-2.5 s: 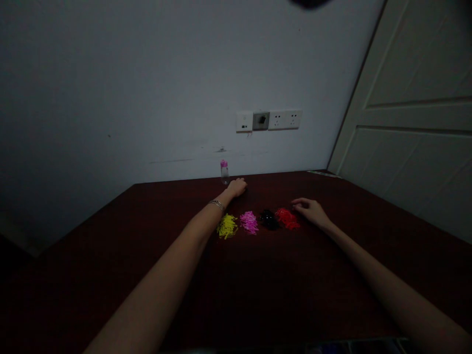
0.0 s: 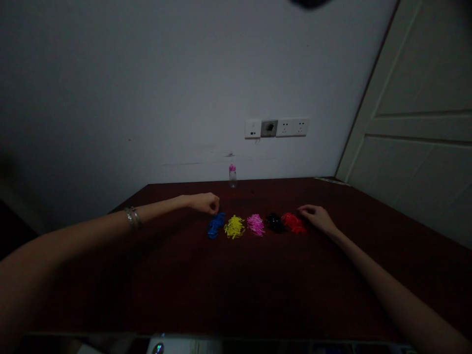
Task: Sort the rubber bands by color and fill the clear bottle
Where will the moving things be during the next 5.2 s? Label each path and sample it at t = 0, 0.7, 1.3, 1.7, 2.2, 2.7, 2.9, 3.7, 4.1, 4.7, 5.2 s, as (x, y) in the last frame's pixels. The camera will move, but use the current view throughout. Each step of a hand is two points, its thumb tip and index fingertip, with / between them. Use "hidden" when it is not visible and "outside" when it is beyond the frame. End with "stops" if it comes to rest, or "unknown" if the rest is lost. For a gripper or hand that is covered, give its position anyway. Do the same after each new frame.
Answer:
left hand: (213, 214)/(216, 216) (205, 189)/(205, 191) (205, 192)/(205, 194) (207, 194)/(208, 196) (208, 195)/(209, 197) (208, 195)/(209, 197) (208, 195)/(209, 197) (208, 195)/(209, 196) (208, 195)/(209, 196) (212, 190)/(209, 192) (232, 181)/(222, 175)
right hand: (302, 211)/(298, 211) (301, 212)/(297, 212) (288, 204)/(286, 202) (262, 193)/(259, 192) (254, 191)/(252, 185) (259, 189)/(257, 183) (266, 186)/(264, 179) (283, 215)/(271, 212) (280, 212)/(272, 205) (296, 206)/(295, 199) (296, 207)/(294, 200)

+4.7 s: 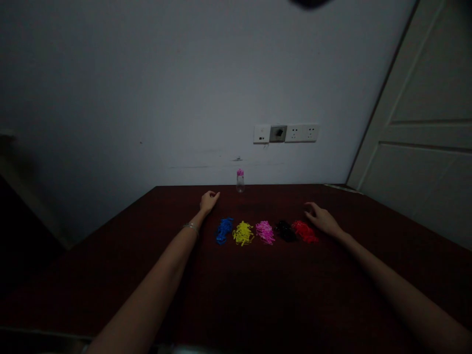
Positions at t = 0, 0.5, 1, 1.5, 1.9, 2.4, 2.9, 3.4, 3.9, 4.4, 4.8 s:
clear plastic bottle: (240, 184) (240, 184) (240, 184) (240, 182) (245, 183) (259, 195) (259, 200) (256, 202) (256, 204) (258, 201) (255, 196)
pink bottle cap: (240, 173) (240, 173) (240, 173) (240, 172) (245, 171) (264, 181) (266, 183) (262, 187) (262, 186) (260, 182) (260, 177)
left hand: (219, 193)/(216, 195) (239, 185)/(229, 179) (248, 184)/(235, 178) (245, 182)/(242, 181) (250, 181)/(246, 182) (266, 195)/(261, 194) (267, 200)/(260, 200) (261, 204)/(261, 202) (262, 206)/(259, 206) (262, 200)/(264, 199) (257, 194)/(263, 195)
right hand: (306, 213)/(304, 206) (305, 214)/(303, 207) (306, 214)/(303, 207) (307, 215)/(303, 207) (306, 214)/(303, 208) (277, 182)/(278, 172) (257, 182)/(267, 185) (257, 192)/(256, 191) (253, 188)/(260, 188) (257, 185)/(252, 180) (259, 180)/(252, 172)

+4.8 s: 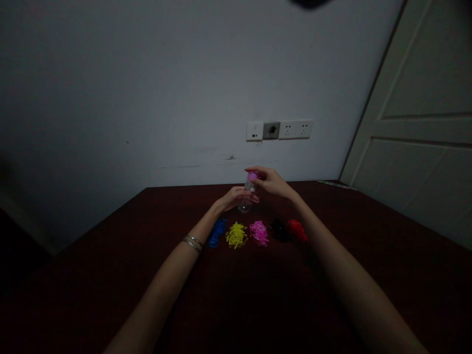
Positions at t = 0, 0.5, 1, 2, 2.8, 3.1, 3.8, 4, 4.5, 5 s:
pink bottle cap: (252, 177) (250, 174) (257, 180) (275, 196) (276, 203) stops
left hand: (250, 194)/(256, 194) (240, 189)/(251, 195) (255, 202)/(261, 199) (251, 201)/(250, 193) (250, 208)/(248, 198) (250, 209)/(249, 197) (221, 198)/(221, 195) (216, 203)/(218, 201) (212, 204)/(215, 201) (211, 204)/(215, 201)
right hand: (252, 179)/(244, 171) (249, 180)/(244, 164) (248, 182)/(250, 180) (271, 198)/(273, 194) (276, 207)/(270, 199) (276, 207)/(269, 199) (246, 203)/(238, 203) (226, 223)/(218, 222) (222, 228)/(217, 228) (223, 226)/(219, 227)

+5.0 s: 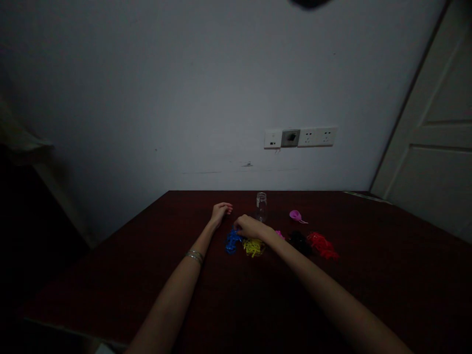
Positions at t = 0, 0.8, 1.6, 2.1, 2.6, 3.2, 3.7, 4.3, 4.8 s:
bunch of blue rubber bands: (236, 231) (242, 206) (257, 188) (260, 192) (262, 194) (262, 218) stops
left hand: (228, 209)/(231, 206) (241, 205)/(242, 198) (262, 212)/(259, 201) (260, 213)/(258, 203) (262, 214)/(260, 204) (262, 214)/(261, 206) (262, 214)/(261, 207) (251, 225)/(251, 223) (253, 227)/(253, 227)
right hand: (240, 232)/(235, 233) (246, 207)/(242, 207) (259, 190)/(257, 190) (262, 192)/(260, 192) (262, 192)/(260, 193) (265, 191)/(262, 192) (263, 193)/(262, 194) (277, 223)/(274, 225) (271, 230)/(266, 229)

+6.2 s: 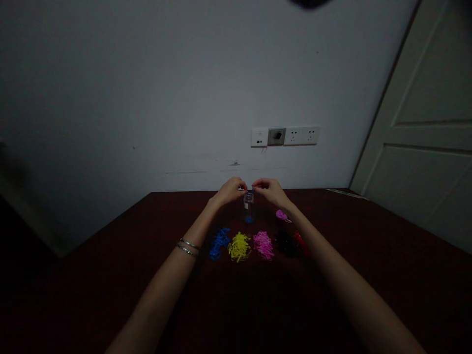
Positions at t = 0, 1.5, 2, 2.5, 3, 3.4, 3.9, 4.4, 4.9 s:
clear plastic bottle: (249, 207) (249, 207) (249, 205) (230, 204) stops
bunch of blue rubber bands: (249, 218) (249, 218) (249, 216) (231, 213) (230, 216) (230, 218) hidden hidden hidden
bunch of blue rubber bands: hidden hidden hidden (221, 235) (221, 215) (228, 189) (229, 190) hidden hidden
left hand: (246, 192)/(248, 193) (245, 204)/(244, 193) (252, 209)/(253, 201) (234, 207)/(233, 199) (230, 210)/(229, 202) (232, 210)/(231, 203) stops
right hand: (254, 189)/(252, 188) (222, 243)/(219, 235) (225, 239)/(220, 235) (225, 236)/(219, 236) (221, 219)/(219, 217) (228, 192)/(227, 190) (229, 194)/(228, 195) (229, 195)/(229, 194) (219, 250)/(218, 235)

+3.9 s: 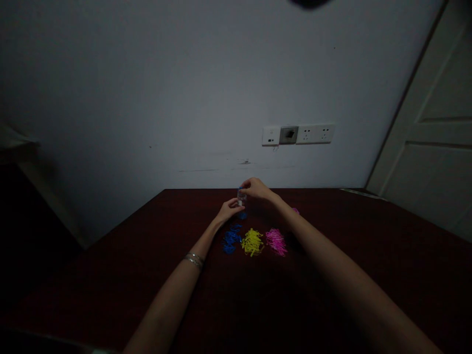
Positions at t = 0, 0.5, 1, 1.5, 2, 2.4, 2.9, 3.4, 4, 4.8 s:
clear plastic bottle: (242, 204) (241, 204) (242, 204) (242, 204) (243, 207) (242, 205) (242, 205) (242, 205) (242, 205) (232, 199)
bunch of blue rubber bands: hidden hidden (231, 237) (230, 232) (231, 201) (240, 184) (239, 193) hidden hidden hidden
left hand: (245, 209)/(244, 201) (245, 209)/(244, 200) (245, 208)/(245, 201) (244, 209)/(244, 201) (244, 209)/(243, 201) (246, 208)/(245, 200) (246, 208)/(245, 201) (246, 208)/(245, 200) (244, 208)/(244, 200) (235, 201)/(234, 194)
right hand: (241, 192)/(240, 192) (241, 192)/(241, 191) (232, 245)/(231, 231) (233, 234)/(230, 232) (234, 203)/(231, 202) (242, 186)/(242, 184) (241, 192)/(240, 190) (244, 191)/(243, 191) (249, 198)/(248, 200) (254, 223)/(247, 223)

